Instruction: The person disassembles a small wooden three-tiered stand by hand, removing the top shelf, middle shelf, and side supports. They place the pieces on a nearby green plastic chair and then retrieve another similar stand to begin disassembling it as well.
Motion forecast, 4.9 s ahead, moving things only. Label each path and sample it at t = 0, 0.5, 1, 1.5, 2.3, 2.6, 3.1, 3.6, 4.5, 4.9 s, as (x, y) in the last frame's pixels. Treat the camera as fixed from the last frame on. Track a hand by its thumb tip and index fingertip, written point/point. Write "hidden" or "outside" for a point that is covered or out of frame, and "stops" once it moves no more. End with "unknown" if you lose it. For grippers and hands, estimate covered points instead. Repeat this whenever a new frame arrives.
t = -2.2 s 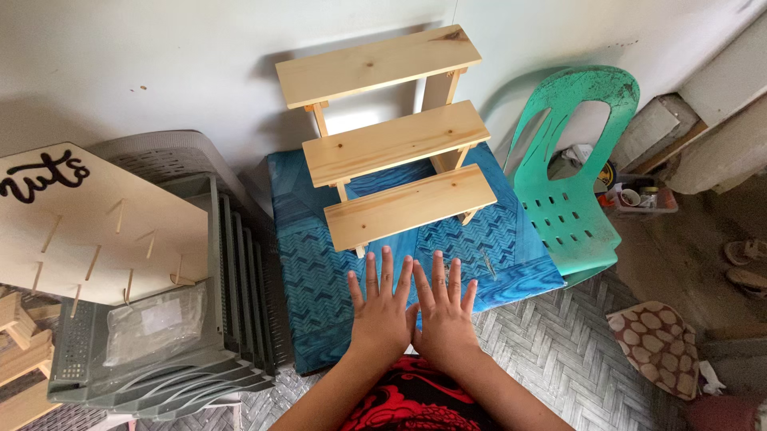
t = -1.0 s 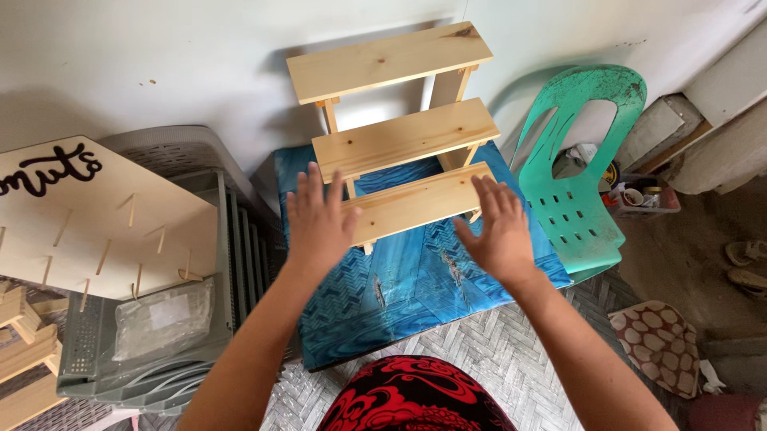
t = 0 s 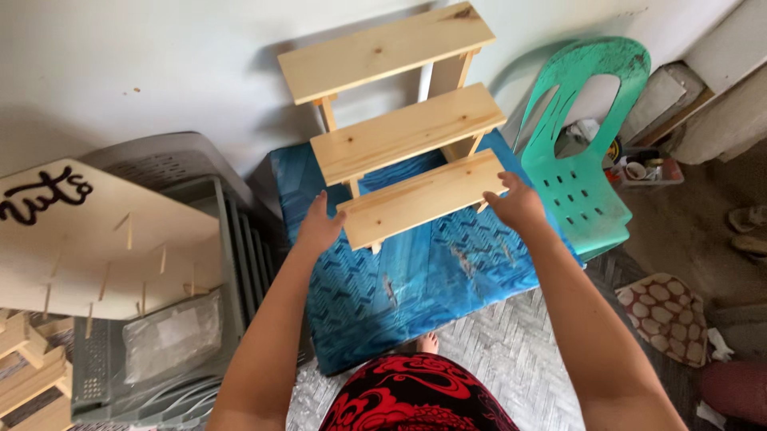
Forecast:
wooden shelf plank with dark corner knot: (386, 53) (386, 53) (390, 60) (412, 59) (424, 71) (427, 68) (427, 68) (427, 68) (424, 72) (422, 67)
wooden shelf plank with two knots: (407, 134) (407, 134) (410, 142) (419, 144) (417, 154) (411, 151) stops
wooden shelf plank with striped edge: (423, 199) (423, 199) (424, 205) (423, 209) (409, 222) stops
stepped wooden side support: (354, 188) (354, 188) (332, 131) (346, 120) (347, 184) (348, 183) (348, 183) (348, 183) (349, 121) (347, 110)
stepped wooden side support: (460, 148) (460, 148) (450, 90) (473, 100) (479, 122) stops
left hand: (346, 211)/(321, 189) (365, 199)/(342, 187) (362, 198)/(355, 186) (360, 191)/(356, 185) (354, 188)/(346, 182) (306, 179)/(307, 179) (313, 148)/(310, 139) (352, 122)/(336, 104) (355, 107)/(350, 109) (354, 102)/(345, 101)
right hand: (486, 195)/(502, 174) (470, 166)/(492, 142) (464, 150)/(472, 153) (475, 165)/(484, 171) (475, 192)/(484, 201) (492, 206)/(494, 203) (524, 182)/(524, 180) (423, 106)/(430, 95) (320, 102)/(307, 62) (327, 93)/(312, 65)

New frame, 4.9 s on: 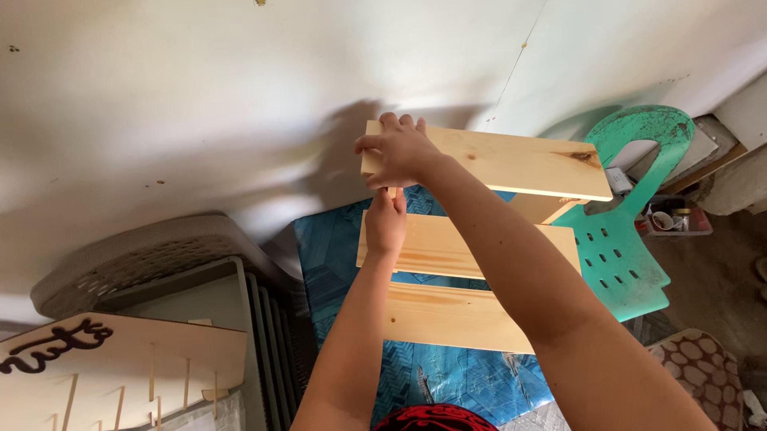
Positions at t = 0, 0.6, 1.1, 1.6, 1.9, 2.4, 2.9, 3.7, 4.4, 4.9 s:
wooden shelf plank with dark corner knot: (484, 160) (488, 162) (486, 157) (486, 157) (487, 160) (487, 156) (484, 154) (499, 137) (517, 178) (609, 237)
stepped wooden side support: (538, 211) (538, 211) (538, 211) (538, 211) (521, 283) (521, 282) (521, 285) (539, 192) stops
left hand: (401, 189)/(390, 185) (402, 191)/(389, 182) (431, 226)/(415, 213) (550, 225)/(526, 192) (560, 216)/(539, 202) (548, 212)/(535, 204) (547, 215)/(536, 201) (540, 217)/(515, 183) (490, 191)/(489, 174) (538, 234)/(537, 216)
right hand: (376, 188)/(358, 154) (366, 196)/(356, 134) (513, 185)/(524, 115) (529, 206)/(551, 144) (535, 208)/(548, 145) (545, 201)/(545, 149) (547, 197)/(546, 150) (560, 176)/(564, 121) (564, 242)/(618, 193) (652, 291)/(648, 303)

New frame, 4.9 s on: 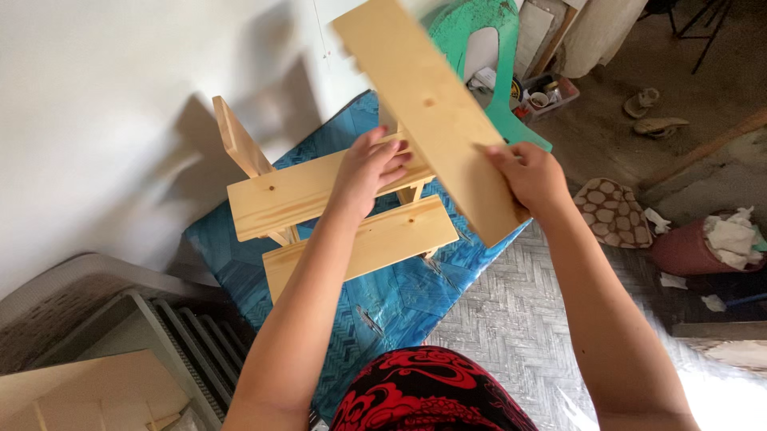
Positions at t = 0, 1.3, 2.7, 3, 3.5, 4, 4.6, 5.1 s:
wooden shelf plank with dark corner knot: (434, 117) (463, 191) (463, 198) stops
wooden shelf plank with two knots: (324, 189) (324, 189) (352, 176) (358, 178) (354, 175) (355, 173) (350, 175) (346, 176)
left hand: (392, 142)/(390, 130) (245, 220)/(241, 209) (316, 225)/(300, 205) (316, 223)/(308, 213) (311, 223)/(307, 220) (308, 223)/(306, 225) (343, 246)/(313, 235) (433, 201)/(408, 178)
right hand: (491, 148)/(499, 161) (491, 213)/(496, 217) (269, 251)/(242, 210) (276, 248)/(237, 207) (273, 238)/(256, 217) (268, 232)/(253, 207) (400, 148)/(400, 139) (443, 159)/(449, 148)

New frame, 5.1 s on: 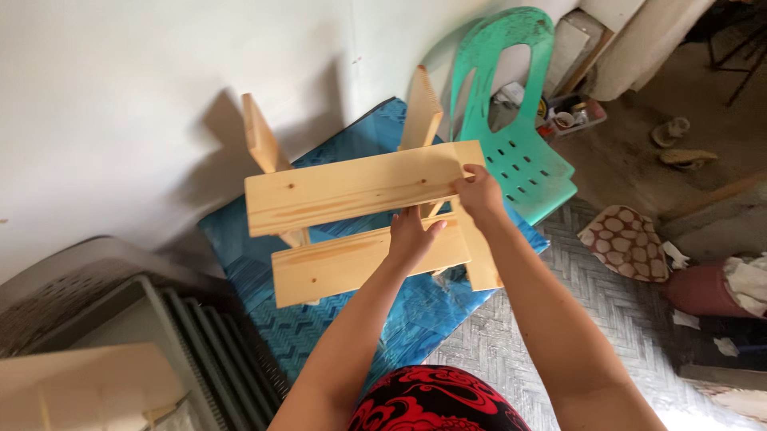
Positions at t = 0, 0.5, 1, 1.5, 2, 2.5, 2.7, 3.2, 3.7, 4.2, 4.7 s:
wooden shelf plank with two knots: (356, 189) (348, 196) (350, 196) (361, 201) (373, 207) (426, 162) (495, 132) (497, 202) (478, 207) (477, 208) (471, 212)
stepped wooden side support: (421, 126) (416, 131) (410, 161) stops
left hand: (442, 223)/(419, 196) (439, 212)/(433, 202) (444, 221)/(420, 198) (364, 222)/(359, 212) (376, 233)/(375, 219) (424, 190)/(427, 175) (412, 210)/(408, 188) (355, 240)/(355, 226) (343, 244)/(344, 230) (337, 244)/(337, 230) (248, 283)/(248, 270)
right hand: (457, 182)/(465, 170) (443, 172)/(446, 186) (451, 168)/(450, 177) (465, 192)/(457, 196) (508, 197)/(495, 196) (554, 213)/(529, 199) (577, 226)/(561, 205) (537, 258)/(534, 247) (515, 260)/(519, 253) (511, 270)/(524, 257) (384, 256)/(383, 243)

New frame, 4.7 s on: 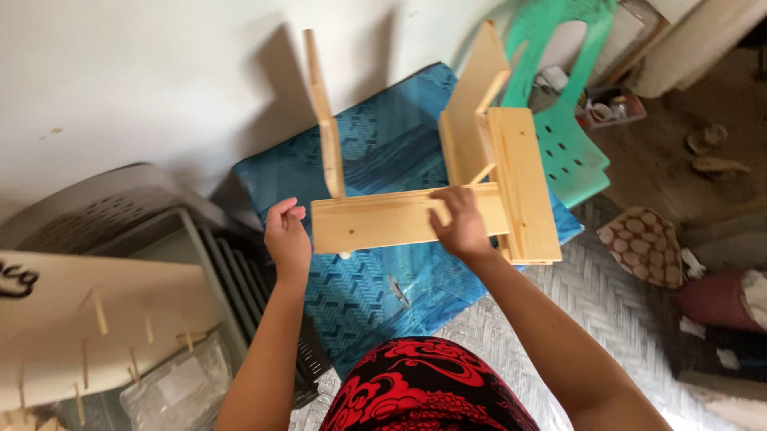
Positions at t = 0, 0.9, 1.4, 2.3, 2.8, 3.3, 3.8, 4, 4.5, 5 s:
wooden shelf plank with striped edge: (410, 218) (418, 210) (418, 210) (382, 210) (383, 207) (386, 205) (393, 206) (391, 206) (393, 208) (396, 213)
stepped wooden side support: (328, 141) (347, 138) (344, 137) (342, 134) (331, 135) (337, 138) (305, 161) (299, 176) (302, 181) (325, 161)
stepped wooden side support: (469, 126) (469, 126) (469, 126) (452, 138) (450, 140) (453, 142) stops
left hand: (292, 214)/(294, 202) (370, 240)/(358, 228) (366, 241)/(360, 234) (362, 237)/(359, 236) (354, 236)/(348, 231) (322, 240)/(310, 216) (293, 260)/(280, 232) (291, 260)/(283, 236) (313, 262)/(305, 242) (366, 251)/(361, 224)
right hand: (431, 211)/(433, 197) (330, 258)/(319, 217) (333, 258)/(325, 220) (301, 246)/(295, 218) (295, 247)/(295, 215) (310, 243)/(305, 214) (314, 243)/(311, 213) (314, 243)/(313, 214) (312, 244)/(310, 215) (300, 249)/(279, 199)

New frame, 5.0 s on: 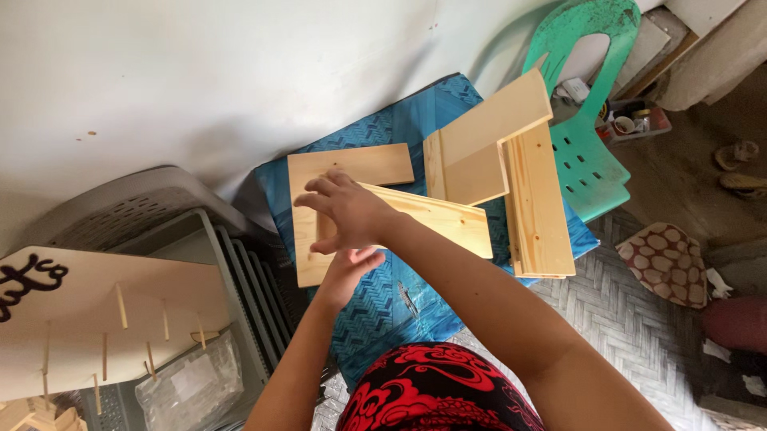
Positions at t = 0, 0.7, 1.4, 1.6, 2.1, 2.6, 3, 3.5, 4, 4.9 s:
wooden shelf plank with striped edge: (410, 219) (389, 217) (364, 196) (366, 194) (446, 69) (571, 166) (555, 194) stops
stepped wooden side support: (472, 153) (467, 145) (444, 142) (443, 140) (424, 177) (426, 152) (429, 151) (429, 153) (443, 148) (492, 166)
left hand: (379, 256)/(375, 229) (356, 239)/(357, 223) (449, 247)/(438, 225) (435, 246)/(436, 229) (432, 239)/(425, 204) (438, 240)/(428, 206) (440, 244)/(429, 208) (440, 244)/(430, 209) (444, 249)/(434, 211) (336, 249)/(316, 230)
right hand: (315, 252)/(296, 202) (430, 261)/(408, 197) (386, 239)/(370, 194) (388, 239)/(370, 191) (461, 194)/(497, 121) (528, 199)/(571, 184) (516, 218)/(558, 201) (510, 208)/(559, 189) (429, 178)/(459, 163) (497, 190)/(504, 178)

